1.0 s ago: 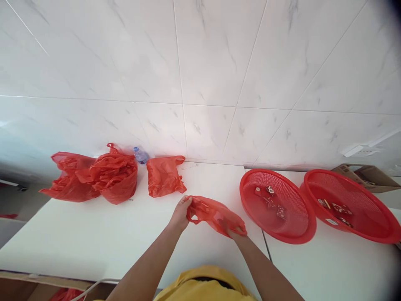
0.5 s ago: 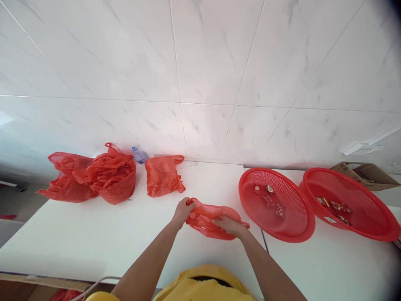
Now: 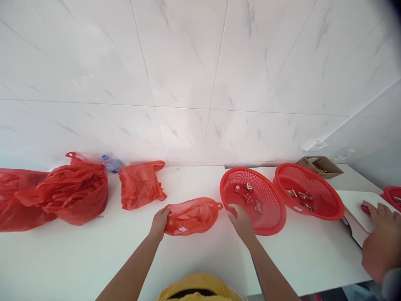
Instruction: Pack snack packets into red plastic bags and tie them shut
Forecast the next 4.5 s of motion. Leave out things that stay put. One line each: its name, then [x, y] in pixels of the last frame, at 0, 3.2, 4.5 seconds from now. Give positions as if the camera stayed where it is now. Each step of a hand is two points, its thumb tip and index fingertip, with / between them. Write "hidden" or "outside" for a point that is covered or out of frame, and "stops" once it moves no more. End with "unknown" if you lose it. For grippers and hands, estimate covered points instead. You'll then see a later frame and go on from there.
handful of red snack packets: [252, 201] [235, 216] [191, 207]
left hand: [172, 207]/[171, 213] [172, 213]/[172, 215] [176, 216]/[173, 209]
right hand: [228, 212]/[227, 208] [236, 217]/[237, 212] unknown

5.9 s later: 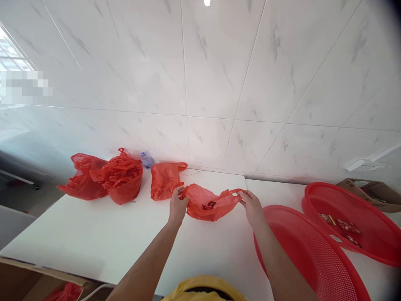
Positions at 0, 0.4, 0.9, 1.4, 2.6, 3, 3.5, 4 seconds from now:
red plastic bag: [210, 204] [214, 215] [213, 218] [212, 217] [212, 218] [209, 214] [208, 216] [199, 221]
handful of red snack packets: [209, 205] [211, 215] hidden hidden hidden hidden hidden hidden
left hand: [189, 198]/[185, 188] [197, 195]/[196, 192] [202, 197]/[203, 190] [202, 203]/[206, 199] [204, 203]/[203, 205] [200, 209]/[201, 210] [184, 212]/[185, 213] [197, 233]/[200, 223]
right hand: [239, 191]/[237, 195] [240, 194]/[235, 199] [217, 201]/[215, 194] [211, 193]/[212, 203] [216, 205]/[215, 201] [213, 201]/[209, 199] [230, 215]/[232, 212] [208, 246]/[206, 240]

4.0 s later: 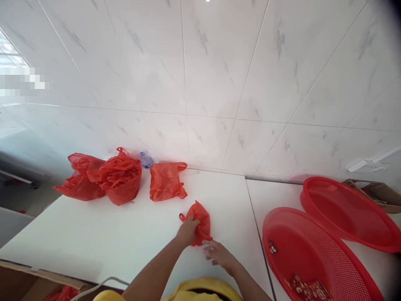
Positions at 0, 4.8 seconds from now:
red plastic bag: [199, 222] [122, 222]
left hand: [197, 235]/[200, 224] [208, 236]/[204, 214]

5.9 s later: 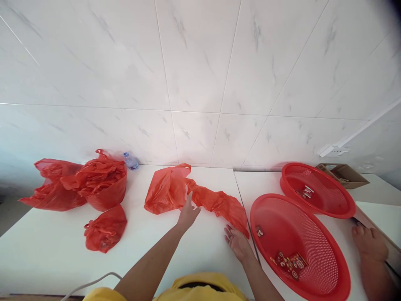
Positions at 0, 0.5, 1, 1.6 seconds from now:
red plastic bag: [231, 212] [227, 221] [223, 233] [219, 241]
left hand: [200, 207]/[192, 193] [209, 231]/[209, 222] [213, 217]/[209, 205] [202, 233]/[202, 232]

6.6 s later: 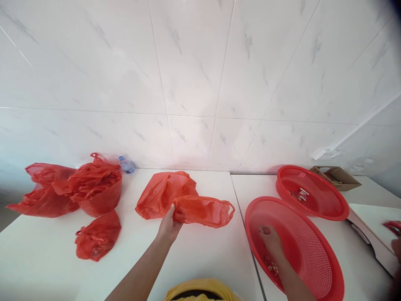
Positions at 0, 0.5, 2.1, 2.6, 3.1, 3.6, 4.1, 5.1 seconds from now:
red plastic bag: [203, 212] [203, 214] [208, 216] [205, 216] [204, 207] [206, 215] [205, 216] [198, 219]
small wrapped snack packet: [263, 230] [216, 219] [203, 212] [203, 212] [202, 212] [205, 218] [203, 219] hidden
left hand: [175, 204]/[177, 202] [185, 206]/[187, 204] [183, 209]/[185, 208] [180, 210]/[182, 209] [184, 204]/[181, 200] [182, 202]/[181, 201] [190, 209]/[193, 201] [190, 208]/[194, 210]
right hand: [261, 228]/[262, 227] [212, 214]/[213, 213] [234, 221]/[235, 220] [231, 219]/[233, 208] [230, 202]/[230, 208] [224, 205]/[224, 199] [223, 203]/[222, 205] [195, 193]/[195, 204]

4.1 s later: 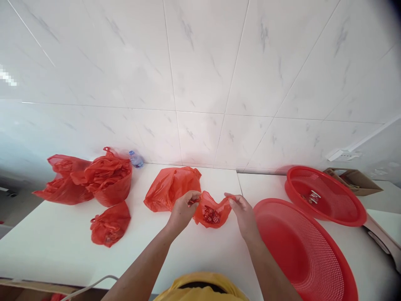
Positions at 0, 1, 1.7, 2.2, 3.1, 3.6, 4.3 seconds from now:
red plastic bag: [212, 212] [204, 214] [205, 214] [204, 215] [191, 237] [167, 233] [133, 227]
left hand: [198, 204]/[200, 196] [197, 203]/[201, 205] [195, 207]/[196, 209] [190, 214]/[192, 217] [181, 239]/[186, 230] unknown
right hand: [231, 200]/[230, 202] [203, 188]/[202, 200] [208, 205]/[207, 203] [214, 203]/[213, 199] [202, 242]/[201, 239] [215, 236]/[214, 239] [215, 236]/[214, 239]

